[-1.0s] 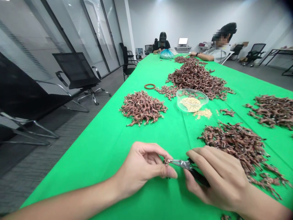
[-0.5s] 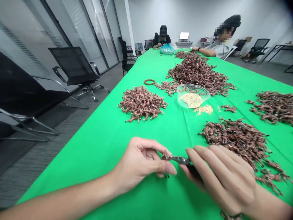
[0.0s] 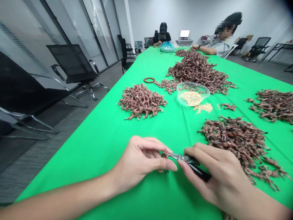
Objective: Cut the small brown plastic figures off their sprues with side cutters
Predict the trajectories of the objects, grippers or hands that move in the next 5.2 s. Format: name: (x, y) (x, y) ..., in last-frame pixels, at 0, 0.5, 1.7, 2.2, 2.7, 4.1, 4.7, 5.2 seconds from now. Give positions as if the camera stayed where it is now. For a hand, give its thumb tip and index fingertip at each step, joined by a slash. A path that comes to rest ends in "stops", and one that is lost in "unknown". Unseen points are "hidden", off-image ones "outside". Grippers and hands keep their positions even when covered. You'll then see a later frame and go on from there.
small brown plastic figure: (166, 156) (165, 155) (165, 159) (166, 162) (164, 156) (165, 149) (166, 152) (164, 148)
left hand: (179, 171)/(175, 159) (176, 166)/(175, 156) (178, 173)/(174, 159) (179, 175)/(175, 161) (177, 170)/(172, 151) (175, 160)/(177, 142) (177, 161)/(181, 147) (175, 159)/(177, 143)
right hand: (184, 163)/(183, 157) (183, 162)/(184, 160) (187, 168)/(192, 161) (187, 168)/(190, 162) (186, 161)/(188, 161) (186, 162)/(185, 155) (184, 165)/(184, 163) (188, 162)/(188, 158)

